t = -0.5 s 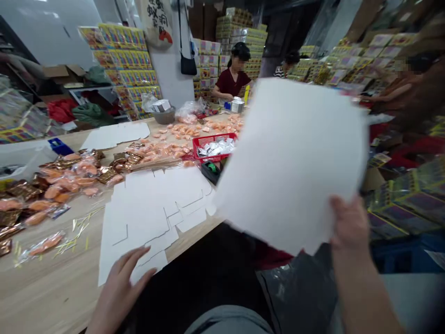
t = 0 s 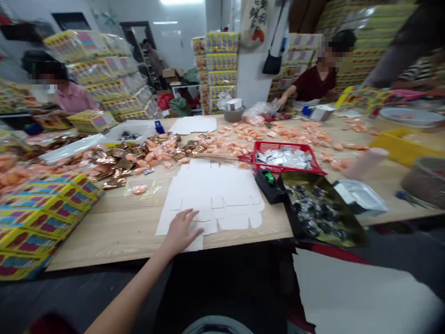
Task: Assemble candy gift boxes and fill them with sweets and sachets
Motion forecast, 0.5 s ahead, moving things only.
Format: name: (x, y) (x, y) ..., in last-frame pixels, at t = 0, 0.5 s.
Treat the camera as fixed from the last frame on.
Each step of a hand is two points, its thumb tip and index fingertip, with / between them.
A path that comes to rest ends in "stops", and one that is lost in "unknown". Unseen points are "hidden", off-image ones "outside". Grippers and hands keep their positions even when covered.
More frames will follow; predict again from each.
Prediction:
left hand: (198, 226)/(195, 211) (182, 197)/(170, 194)

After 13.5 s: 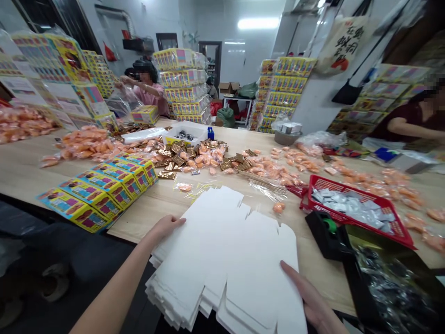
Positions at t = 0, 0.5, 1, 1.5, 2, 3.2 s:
stack of white box blanks: (226, 260) (261, 222) (259, 198) (258, 201) (245, 248) (241, 253)
stack of white box blanks: (212, 288) (266, 228) (263, 202) (264, 206) (247, 251) hidden
left hand: (186, 219)/(177, 226) (183, 217)/(183, 210) (196, 211)/(193, 199) (198, 213)/(193, 202) (200, 228)/(198, 221) (192, 235)/(188, 239)
right hand: (278, 262)/(269, 266) (308, 239)/(304, 229) (316, 235)/(322, 221) (319, 233)/(322, 229) (289, 241)/(291, 241) (263, 250)/(260, 232)

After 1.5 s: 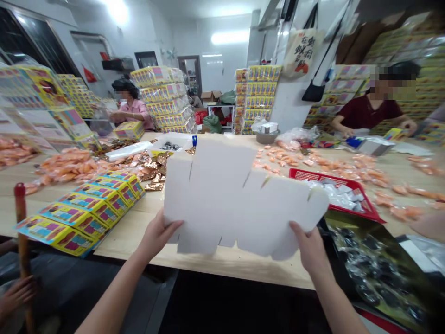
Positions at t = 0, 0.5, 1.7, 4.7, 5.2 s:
stack of white box blanks: (236, 199) (232, 246) (225, 249) (194, 243) (194, 243)
stack of white box blanks: (236, 202) (234, 250) hidden hidden hidden
white and yellow gift box: hidden (233, 245) (228, 249) (257, 252) (249, 247)
left hand: (179, 219)/(175, 209) (188, 234)/(186, 228) (180, 242)/(176, 247) (213, 205)/(211, 204) (218, 202)/(223, 208)
right hand: (292, 220)/(298, 216) (273, 233)/(276, 234) (248, 245)/(245, 228) unknown

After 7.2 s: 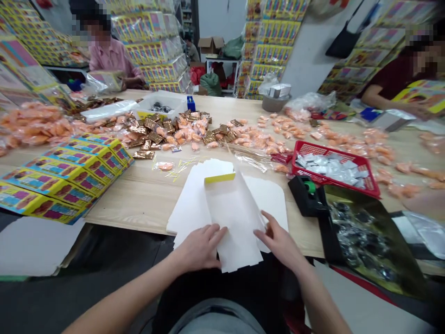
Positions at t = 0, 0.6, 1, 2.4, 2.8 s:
white and yellow gift box: (235, 215) (234, 201) (228, 200) (215, 216) (216, 220)
clear plastic bag: (252, 158) (252, 158) (252, 158) (252, 154) (381, 104)
left hand: (220, 263)/(228, 232) (212, 222)/(208, 214) (217, 229)/(220, 232) (236, 241)/(240, 226) (227, 243)/(234, 238)
right hand: (258, 232)/(263, 218) (251, 224)/(248, 220) (237, 238)/(231, 239) (264, 158)/(265, 160) (315, 165)/(322, 157)

